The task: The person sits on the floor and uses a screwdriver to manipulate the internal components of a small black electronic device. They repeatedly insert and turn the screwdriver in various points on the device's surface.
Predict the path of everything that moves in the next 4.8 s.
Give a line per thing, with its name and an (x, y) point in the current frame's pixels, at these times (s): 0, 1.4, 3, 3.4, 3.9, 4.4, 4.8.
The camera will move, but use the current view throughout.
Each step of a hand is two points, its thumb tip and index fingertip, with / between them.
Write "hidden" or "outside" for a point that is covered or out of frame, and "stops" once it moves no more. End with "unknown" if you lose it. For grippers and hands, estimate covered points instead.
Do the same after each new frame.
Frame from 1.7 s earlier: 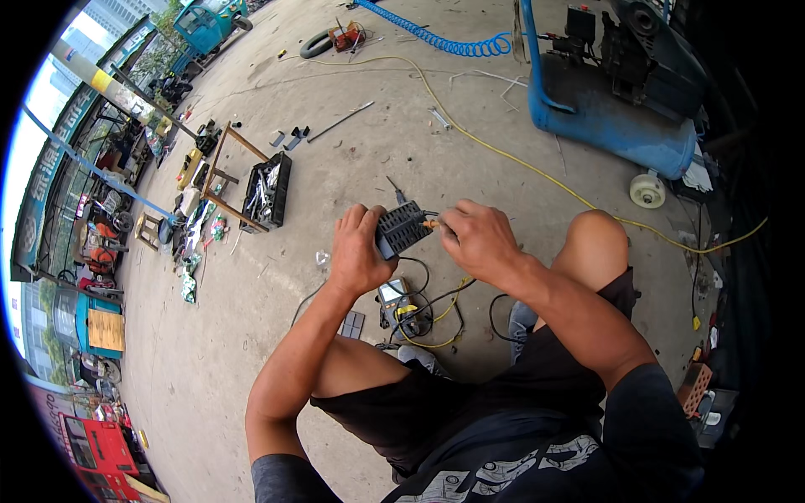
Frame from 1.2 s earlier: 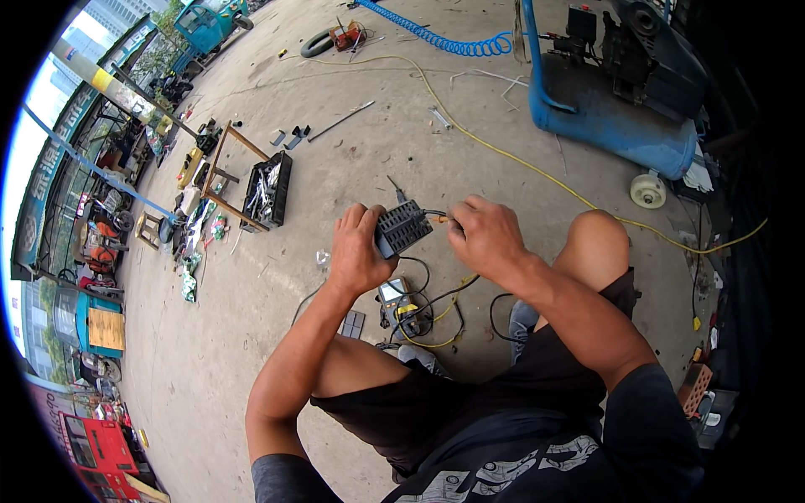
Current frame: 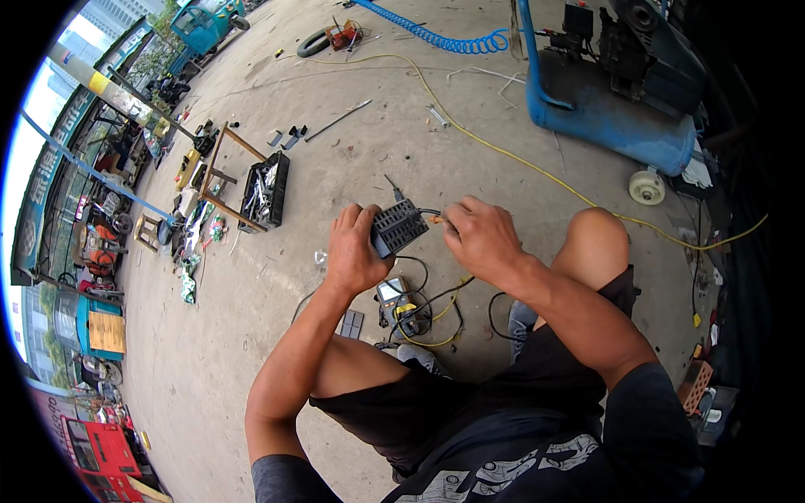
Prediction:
orange-tipped soldering iron with black handle: (447, 223) (459, 236) (443, 233) (441, 226) (440, 229) stops

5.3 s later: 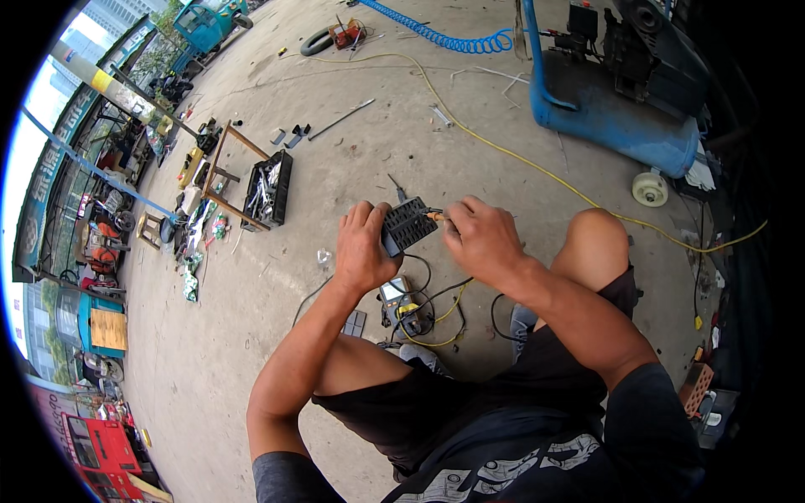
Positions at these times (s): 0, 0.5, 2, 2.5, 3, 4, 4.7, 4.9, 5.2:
orange-tipped soldering iron with black handle: (447, 221) (441, 227) (494, 234) (508, 216) (516, 202) (545, 193) (532, 206) (523, 206) (508, 211)
black vented battery charger: (406, 226) (405, 226) (389, 239) (405, 249) (409, 251) (440, 248) stops
left hand: (392, 249)/(390, 210) (393, 249)/(390, 209) (395, 246)/(403, 219) (428, 258)/(434, 240) (439, 264)/(449, 240) (482, 185)/(481, 207) (519, 196)/(543, 214) (514, 197)/(541, 220) (517, 207)/(528, 220)
right hand: (448, 227)/(453, 223) (442, 231)/(447, 226) (495, 235)/(498, 234) (508, 217)/(512, 217) (517, 204)/(516, 205) (543, 193)/(539, 192) (531, 211)/(538, 206) (522, 212)/(528, 209) (542, 193)/(543, 195)

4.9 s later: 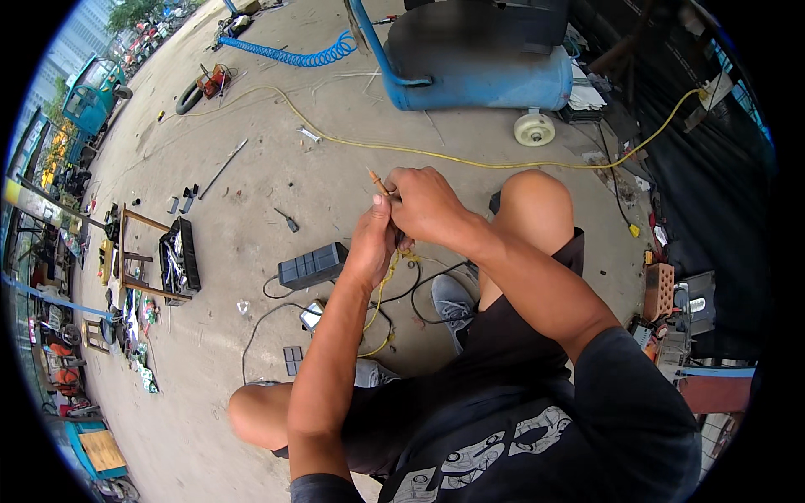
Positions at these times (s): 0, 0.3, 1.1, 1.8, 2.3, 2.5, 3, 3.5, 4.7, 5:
orange-tipped soldering iron with black handle: (389, 196) (374, 206) (290, 262) (300, 257) (306, 253) (305, 252) (320, 245) (328, 250) (342, 263) (353, 263)
black battery charger with red label: (496, 202) (502, 208) (512, 217) (489, 139) (441, 80) (422, 82) (392, 105) (375, 148) (324, 204) (328, 202)
left hand: (374, 191)/(413, 202) (379, 200)/(399, 207) (294, 253)/(308, 261) (304, 249)/(319, 258) (312, 245)/(326, 251) (313, 245)/(326, 252) (321, 241)/(340, 247) (359, 245)/(310, 197) (349, 236)/(292, 208) (349, 231)/(293, 208)
right hand: (389, 202)/(397, 196) (397, 177)/(402, 178) (511, 256)/(538, 218) (495, 129)/(480, 146) (465, 49)/(424, 60) (452, 56)/(409, 59) (422, 82)/(378, 79) (407, 123)/(361, 130) (366, 193)/(337, 240) (337, 265)/(329, 261)

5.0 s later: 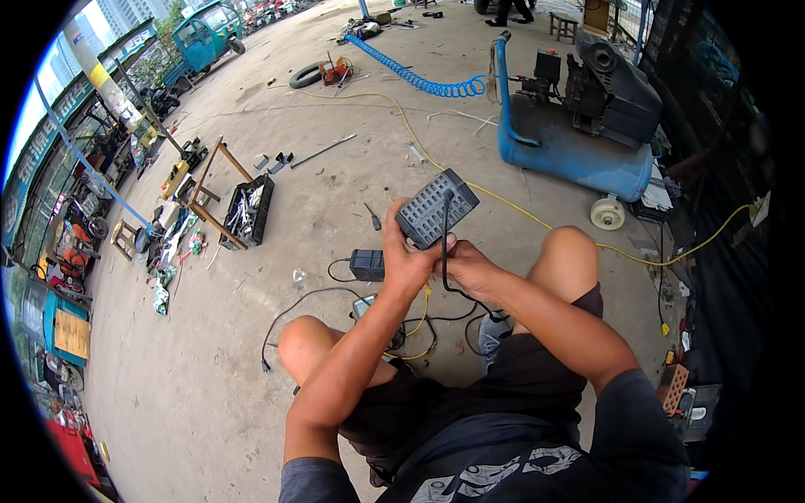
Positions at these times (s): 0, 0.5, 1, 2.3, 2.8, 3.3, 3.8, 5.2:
orange-tipped soldering iron with black handle: (440, 265) (435, 276) (471, 272) (433, 218) (430, 226) (434, 219) (430, 228) (438, 215)
black battery charger with red label: (435, 209) (429, 215) (404, 213) (385, 244) stops
left hand: (449, 237)/(408, 201) (437, 244)/(403, 204) (414, 244)/(382, 198) (384, 271)/(365, 228) (386, 275)/(368, 229) (385, 274)/(365, 229) stops
right hand: (427, 261)/(419, 257) (425, 268)/(429, 281) (457, 264)/(468, 277) (429, 215)/(438, 214) (422, 225)/(431, 220) (426, 219)/(436, 214) (422, 228)/(431, 221) (431, 217)/(443, 212)

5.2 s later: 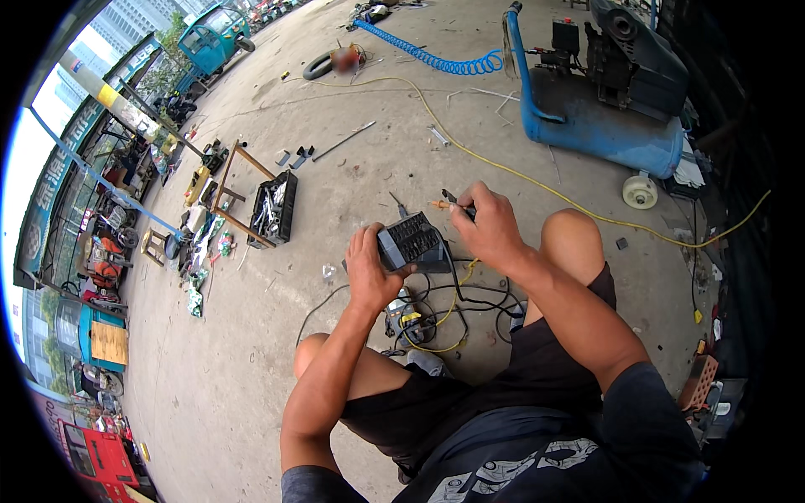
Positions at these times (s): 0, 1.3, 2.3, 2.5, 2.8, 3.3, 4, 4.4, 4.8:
orange-tipped soldering iron with black handle: (460, 207) (456, 226) (453, 226) (461, 221) (454, 231) (458, 226) (458, 227) (466, 218) (457, 230)
right hand: (453, 209)/(466, 204) (451, 228)/(460, 219) (447, 227)/(459, 219) (452, 224)/(463, 216) (449, 231)/(457, 223) (452, 227)/(463, 219) (452, 227)/(464, 218) (457, 219)/(469, 212) (450, 231)/(460, 222)

